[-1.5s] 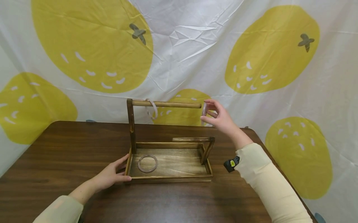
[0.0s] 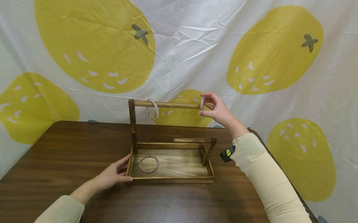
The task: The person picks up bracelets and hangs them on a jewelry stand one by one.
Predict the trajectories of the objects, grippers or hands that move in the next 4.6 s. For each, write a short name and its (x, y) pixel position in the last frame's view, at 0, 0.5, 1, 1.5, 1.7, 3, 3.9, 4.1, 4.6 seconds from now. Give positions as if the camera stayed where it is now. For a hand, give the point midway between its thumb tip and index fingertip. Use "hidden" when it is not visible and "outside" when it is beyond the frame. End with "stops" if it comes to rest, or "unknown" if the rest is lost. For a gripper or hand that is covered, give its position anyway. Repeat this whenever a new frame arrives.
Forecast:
pale pink bangle bracelet: (202, 106) (199, 104) (196, 103) (193, 102) (191, 102) (179, 101) (170, 102) (169, 103) (168, 105)
right hand: (201, 104) (197, 104) (195, 102) (192, 102) (190, 102) (180, 101) (171, 102) (170, 102) (168, 104)

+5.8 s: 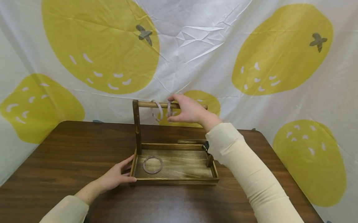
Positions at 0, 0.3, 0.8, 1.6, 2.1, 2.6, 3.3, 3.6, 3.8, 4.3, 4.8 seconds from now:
right hand: (171, 110) (170, 106) (172, 109) (165, 133) (154, 150) (151, 154) (151, 159) stops

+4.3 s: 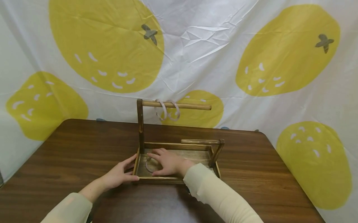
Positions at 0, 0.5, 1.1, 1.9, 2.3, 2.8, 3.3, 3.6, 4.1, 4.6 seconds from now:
pale pink bangle bracelet: (156, 164) (155, 164) (154, 163) (153, 162) (154, 161) (157, 160) (158, 159) (160, 159) (162, 154) (168, 148)
right hand: (153, 160) (154, 161) (154, 161) (153, 159) (154, 158) (156, 157) (158, 156) (159, 156) (163, 152) (169, 145)

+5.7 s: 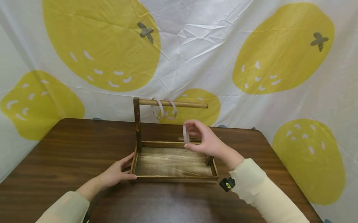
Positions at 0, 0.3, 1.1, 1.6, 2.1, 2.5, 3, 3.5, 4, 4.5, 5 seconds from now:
pale pink bangle bracelet: (186, 136) (191, 134) (203, 128) (209, 123) (210, 119) (211, 115) (211, 111) (209, 107) (205, 105) (200, 104) (197, 103)
right hand: (186, 133) (190, 131) (202, 125) (209, 120) (210, 117) (210, 113) (210, 108) (208, 106) (204, 105) (200, 104) (197, 103)

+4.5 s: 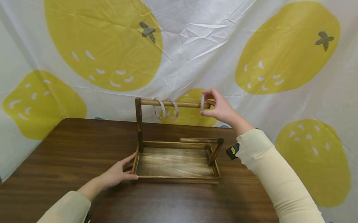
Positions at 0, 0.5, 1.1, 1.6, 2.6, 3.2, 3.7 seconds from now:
pale pink bangle bracelet: (202, 104) (199, 103) (195, 102) (192, 102) (185, 105) (183, 108) (183, 110)
right hand: (202, 104) (199, 103) (195, 103) (192, 103) (186, 105) (183, 108) (182, 111)

